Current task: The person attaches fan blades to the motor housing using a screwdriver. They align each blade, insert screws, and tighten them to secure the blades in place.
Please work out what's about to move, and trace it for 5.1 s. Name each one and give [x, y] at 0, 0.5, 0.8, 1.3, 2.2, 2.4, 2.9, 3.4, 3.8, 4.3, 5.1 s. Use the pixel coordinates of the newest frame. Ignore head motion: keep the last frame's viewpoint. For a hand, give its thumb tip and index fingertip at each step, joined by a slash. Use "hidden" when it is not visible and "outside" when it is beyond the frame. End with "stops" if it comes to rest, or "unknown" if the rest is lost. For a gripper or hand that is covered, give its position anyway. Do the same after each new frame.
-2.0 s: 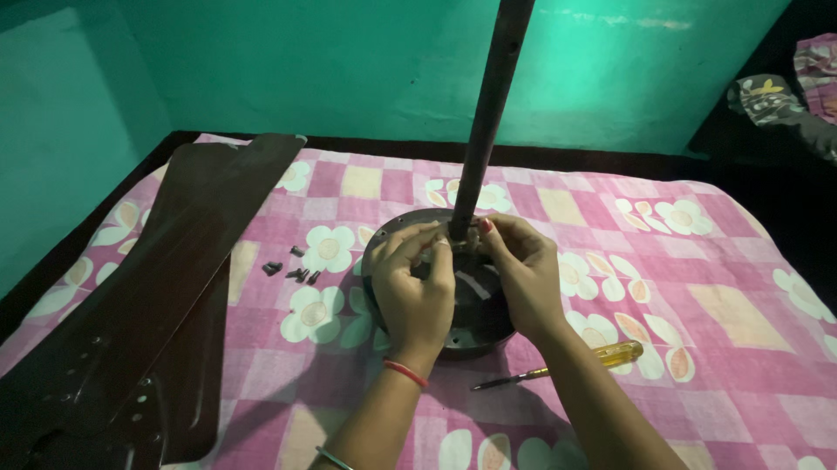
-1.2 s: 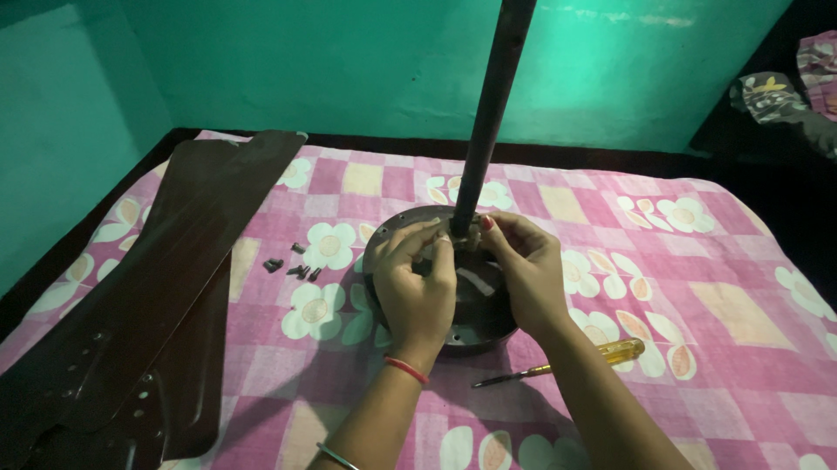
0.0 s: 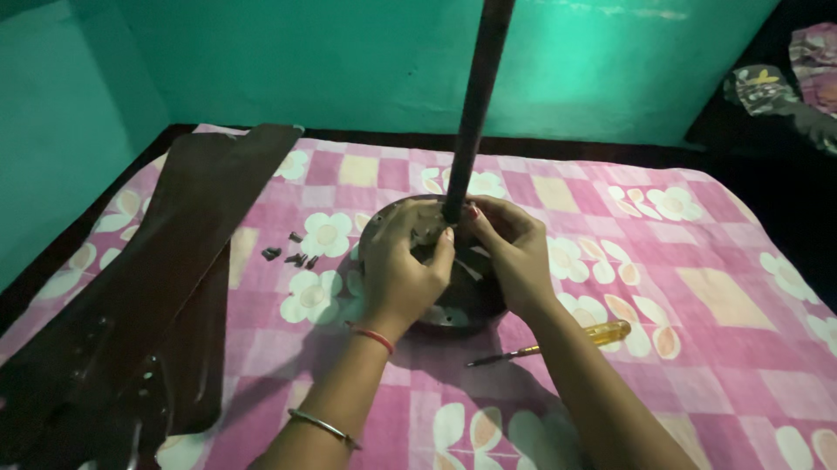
left hand: [446, 231]/[440, 210] [446, 227]/[438, 213] [446, 241]/[433, 218] [446, 247]/[431, 224] [445, 249]/[434, 221] stops
right hand: [473, 214]/[464, 200] [475, 214]/[467, 201] [478, 215]/[474, 191] [474, 216]/[465, 200] [475, 209]/[466, 199] [476, 215]/[472, 192] [475, 205]/[463, 200] [476, 218]/[472, 194] [479, 215]/[477, 189] [492, 192]/[486, 181] [482, 207]/[474, 192]

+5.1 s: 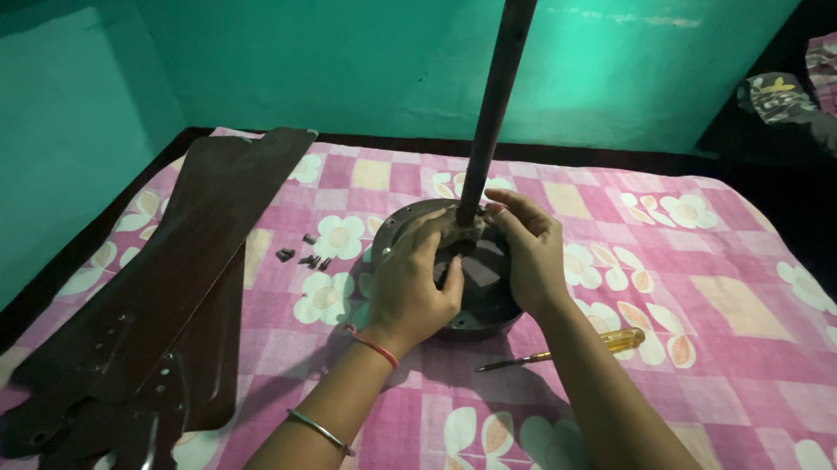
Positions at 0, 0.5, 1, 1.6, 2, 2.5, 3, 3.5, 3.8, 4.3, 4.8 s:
right hand: [496, 212]/[487, 197] [486, 214]/[479, 205] [488, 207]/[474, 201] [482, 212]/[473, 205] [483, 210]/[472, 204] [488, 204]/[476, 202] [486, 214]/[478, 201] [484, 205]/[472, 206] [481, 215]/[475, 204] [483, 205]/[470, 209] [494, 207]/[485, 193]

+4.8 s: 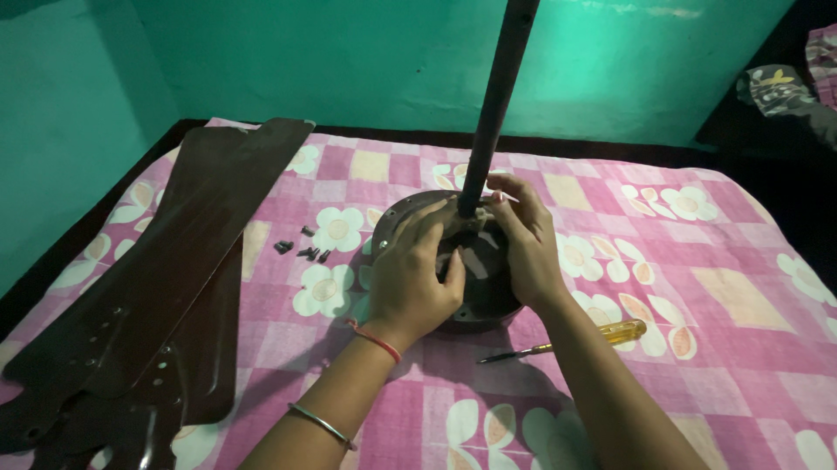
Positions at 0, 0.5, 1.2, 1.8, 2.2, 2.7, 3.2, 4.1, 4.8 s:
right hand: [495, 199]/[486, 185] [484, 206]/[475, 196] [490, 196]/[475, 201] [485, 199]/[478, 200] [483, 201]/[474, 198] [484, 198]/[476, 201] [487, 201]/[471, 203] [484, 204]/[471, 200] [492, 190]/[474, 209]

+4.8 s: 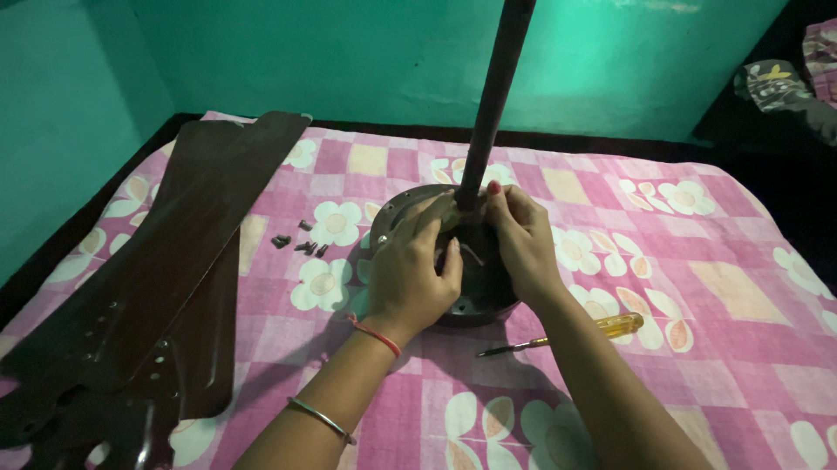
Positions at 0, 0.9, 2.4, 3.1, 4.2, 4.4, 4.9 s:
fan motor housing with downrod: [455, 253] [456, 252] [451, 250] [445, 242] [427, 252] stops
dark brown fan blade: [167, 251] [167, 251] [167, 251] [167, 251] [169, 267] [163, 257] [157, 249]
left hand: [454, 240]/[451, 191] [455, 242]/[450, 192] [371, 235]/[375, 218] [370, 231]/[369, 218] [229, 264]/[157, 225] [216, 251]/[153, 224] [215, 239]/[142, 209]
right hand: [492, 184]/[474, 203] [484, 194]/[473, 194] [521, 225]/[498, 222] [517, 225]/[507, 205] [230, 303]/[215, 269] [210, 301]/[200, 239] [205, 293]/[212, 230]

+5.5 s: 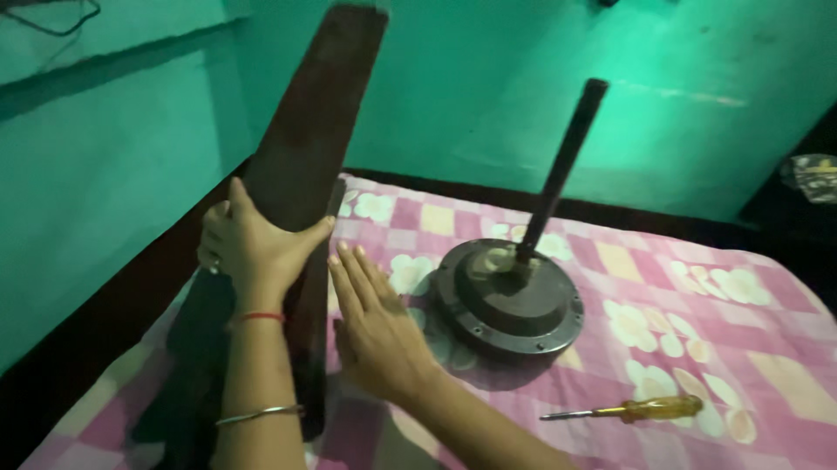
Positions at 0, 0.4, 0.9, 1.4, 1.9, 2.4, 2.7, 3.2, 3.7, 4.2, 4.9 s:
dark brown fan blade: [281, 196] [426, 80] [810, 261] [795, 350] [793, 341] [773, 329] [768, 325] [753, 319] [749, 331] [740, 315] [751, 320]
left hand: [328, 225]/[235, 180] [420, 217]/[310, 104] [633, 338]/[624, 191] [693, 387]/[725, 327] [617, 383]/[626, 332] [585, 343]/[589, 318] [587, 336]/[587, 318] [591, 334]/[588, 320] [589, 338]/[588, 321] [599, 337]/[603, 318] [596, 337]/[597, 314]
right hand: [343, 328]/[339, 262] [472, 225]/[431, 173] [652, 291]/[637, 239] [710, 355]/[695, 319] [710, 358]/[696, 318] [696, 367]/[695, 319] [681, 350]/[673, 323] [684, 353]/[672, 321] [693, 356]/[680, 324] [685, 357]/[676, 322] [701, 351]/[674, 321]

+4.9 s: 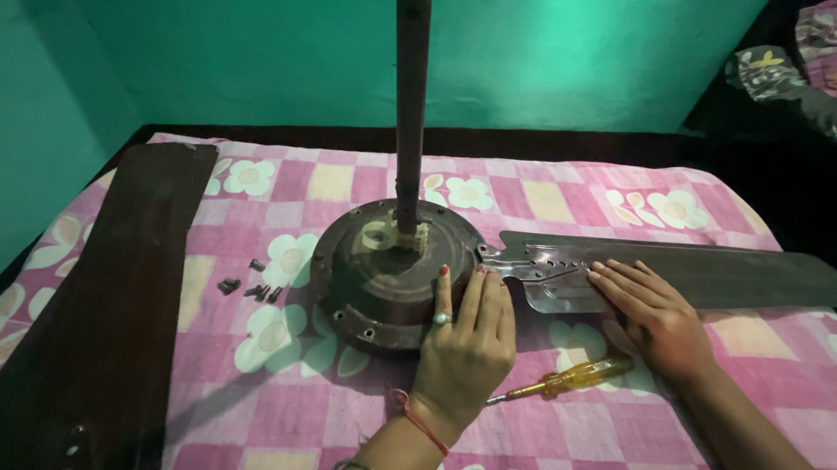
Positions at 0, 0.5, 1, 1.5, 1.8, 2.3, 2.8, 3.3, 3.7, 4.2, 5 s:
yellow-handled screwdriver: [552, 384] [552, 384] [552, 384] [552, 384] [552, 384] [552, 384] [552, 384] [552, 384] [577, 375] [493, 273] [452, 141]
small dark screw: hidden hidden hidden hidden hidden hidden hidden [531, 266] [538, 253] [567, 243] [482, 246]
left hand: [496, 314]/[495, 286] [490, 318]/[491, 281] [255, 264]/[226, 233] [208, 279]/[195, 262] [221, 285]/[219, 263] [220, 294]/[215, 275] [234, 270]/[233, 253] [466, 424]/[465, 419] [560, 418]/[548, 403] [473, 301]/[468, 296] [472, 140]/outside
right hand: [622, 300]/[591, 272] [631, 321]/[618, 261] [527, 310]/[518, 263] [235, 322]/[221, 305] [245, 305]/[225, 266] [223, 288]/[208, 267] [264, 321]/[237, 297] [539, 276]/[537, 256] [546, 262]/[546, 245] [571, 250]/[569, 233] [493, 251]/[483, 240]

